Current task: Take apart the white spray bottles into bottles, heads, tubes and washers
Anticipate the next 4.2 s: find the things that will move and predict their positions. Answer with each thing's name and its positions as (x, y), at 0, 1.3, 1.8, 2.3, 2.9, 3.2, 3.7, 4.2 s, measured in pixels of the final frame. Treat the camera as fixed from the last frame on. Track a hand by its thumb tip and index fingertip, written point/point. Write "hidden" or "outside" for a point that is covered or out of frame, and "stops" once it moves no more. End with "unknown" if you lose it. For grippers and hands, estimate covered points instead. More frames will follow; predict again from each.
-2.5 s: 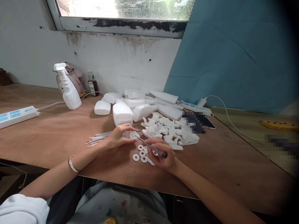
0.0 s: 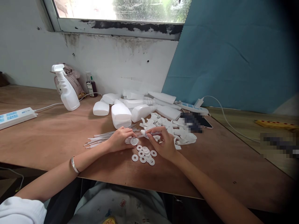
clear-handled screwdriver: (148, 136) (150, 139) (151, 140) (153, 162) (153, 164) (154, 164) (153, 155) (164, 135)
white trigger spray head: (133, 141) (132, 134) (132, 134) (140, 137) (149, 139) stops
white ring washer: (135, 141) (140, 147) (141, 148) hidden hidden hidden hidden hidden
left hand: (137, 146)/(135, 140) (132, 136)/(136, 131) (133, 136)/(135, 130) (143, 140)/(145, 132) (148, 136)/(153, 134) (149, 143)/(153, 136) (147, 139)/(153, 127) (147, 163)/(156, 157)
right hand: (149, 134)/(152, 132) (148, 138)/(150, 136) (151, 138)/(152, 137) (149, 160)/(149, 167) (148, 162)/(148, 171) (149, 162)/(149, 171) (150, 156)/(150, 162) (165, 137)/(174, 137)

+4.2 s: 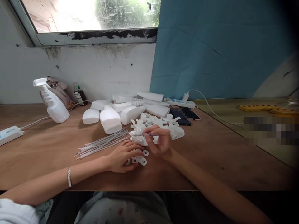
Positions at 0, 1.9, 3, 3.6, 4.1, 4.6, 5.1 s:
clear-handled screwdriver: (144, 134) (122, 151) (119, 152) stops
white plastic bottle: (57, 108) (53, 104) (102, 125) (87, 138) (79, 124) (74, 115) (87, 122)
white trigger spray head: (41, 83) (31, 79) (143, 136) (131, 161) (131, 173) (125, 177) (124, 176)
left hand: (136, 164)/(145, 156) (67, 109)/(65, 107) (89, 128)/(85, 124) (81, 129)/(85, 123) unknown
right hand: (147, 136)/(153, 135) (128, 154)/(127, 156) (132, 140)/(142, 131) (128, 159)/(129, 158) (134, 167)/(131, 172) (131, 169)/(125, 170) (129, 168)/(123, 163)

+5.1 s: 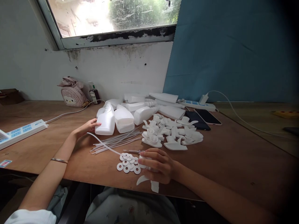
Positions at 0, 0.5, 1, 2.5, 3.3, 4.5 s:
white plastic bottle: (106, 120) (105, 125) stops
white trigger spray head: (149, 177) (148, 175) (148, 174) (150, 183) (145, 166) (127, 131)
thin white dip tube: (108, 147) (111, 147) (112, 147) (111, 143) (124, 136) hidden
left hand: (102, 125)/(102, 123) (101, 124)/(101, 125) (96, 118)/(94, 118) (131, 165)/(135, 170) (136, 129)/(136, 130) (131, 131)/(131, 129)
right hand: (146, 169)/(140, 163) (145, 167)/(139, 162) (144, 166)/(138, 161) (143, 174)/(136, 167) (142, 166)/(136, 156) (142, 154)/(142, 153)

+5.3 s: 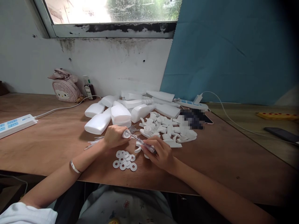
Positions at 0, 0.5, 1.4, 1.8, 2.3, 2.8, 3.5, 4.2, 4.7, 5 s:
clear-handled screwdriver: (143, 143) (148, 142) (147, 134) (147, 134) (148, 133) (148, 133) (148, 133) (160, 139) (147, 146) (149, 143)
white trigger spray head: (126, 134) (128, 141) (127, 142) (127, 142) (126, 142) (127, 143) (128, 142) (127, 134) stops
white ring washer: (127, 133) (128, 141) (127, 142) (127, 142) (126, 141) (126, 143) (128, 141) (126, 133) (127, 128) (127, 130)
left hand: (130, 136)/(127, 135) (131, 142)/(128, 142) (132, 145)/(129, 140) (131, 143)/(129, 139) (130, 145)/(129, 139) (132, 146)/(131, 141) (133, 144)/(132, 139) (133, 136)/(129, 132) (133, 132)/(128, 127) (133, 133)/(126, 128)
right hand: (144, 147)/(144, 144) (147, 145)/(147, 141) (150, 133)/(151, 133) (149, 133)/(150, 133) (151, 131)/(152, 131) (151, 131)/(152, 131) (150, 129)/(151, 130) (158, 127)/(159, 134) (150, 152)/(146, 143) (149, 144)/(148, 140)

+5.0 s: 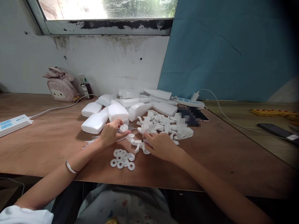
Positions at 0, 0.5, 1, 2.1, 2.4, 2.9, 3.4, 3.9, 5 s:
clear-handled screwdriver: (146, 141) (143, 145) (150, 142) (165, 156) (166, 144) (165, 130) (159, 134) (136, 141) (139, 142)
white trigger spray head: (142, 146) (144, 148) (153, 154) (157, 149) (162, 152) (163, 142) (161, 141) stops
white trigger spray head: (125, 131) (125, 131) (129, 133) (144, 132) (143, 134) (143, 134) (143, 134) (143, 134) (134, 131)
white ring washer: (124, 128) (123, 128) (128, 131) hidden hidden hidden hidden hidden (133, 151)
left hand: (130, 131)/(123, 127) (130, 131)/(122, 127) (135, 133)/(125, 130) (148, 138)/(138, 130) (149, 152)/(146, 149) (160, 154)/(156, 152) (144, 146)/(143, 145) (121, 136)/(118, 137) (135, 133)/(133, 127)
right hand: (146, 142)/(145, 138) (143, 156)/(141, 142) (145, 146)/(146, 140) (162, 158)/(159, 148) (165, 145)/(163, 144) (161, 130)/(164, 132) (165, 141)/(156, 129) (139, 149)/(135, 145) (137, 154)/(134, 150)

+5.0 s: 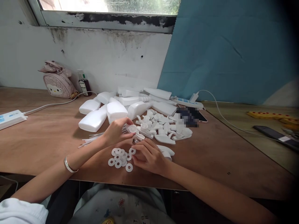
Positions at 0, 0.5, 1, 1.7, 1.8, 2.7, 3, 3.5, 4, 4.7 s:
clear-handled screwdriver: (139, 142) (141, 146) (146, 149) (146, 149) (146, 149) (146, 149) hidden hidden hidden hidden
white trigger spray head: (166, 151) (166, 151) (157, 148) (156, 141) (155, 140) (161, 138) stops
white trigger spray head: (134, 131) (132, 141) (135, 145) (135, 146) (135, 146) (135, 147) (133, 145) (133, 146) stops
white ring washer: (132, 151) (133, 140) (133, 140) (133, 141) (133, 141) (133, 143) (132, 143) (133, 144) stops
left hand: (135, 132)/(132, 126) (136, 145)/(134, 137) (135, 146)/(131, 140) (135, 148)/(131, 142) (134, 148)/(131, 143) (135, 149)/(134, 143) (135, 149)/(130, 145) (134, 151)/(132, 149) (134, 151)/(133, 149) (134, 152)/(133, 146)
right hand: (136, 154)/(133, 150) (138, 144)/(136, 137) (152, 147)/(146, 140) (159, 138)/(156, 141) (157, 136)/(157, 141) (146, 150)/(143, 149) (134, 149)/(137, 146) (136, 153)/(135, 149) (137, 152)/(135, 149) (137, 154)/(138, 143)

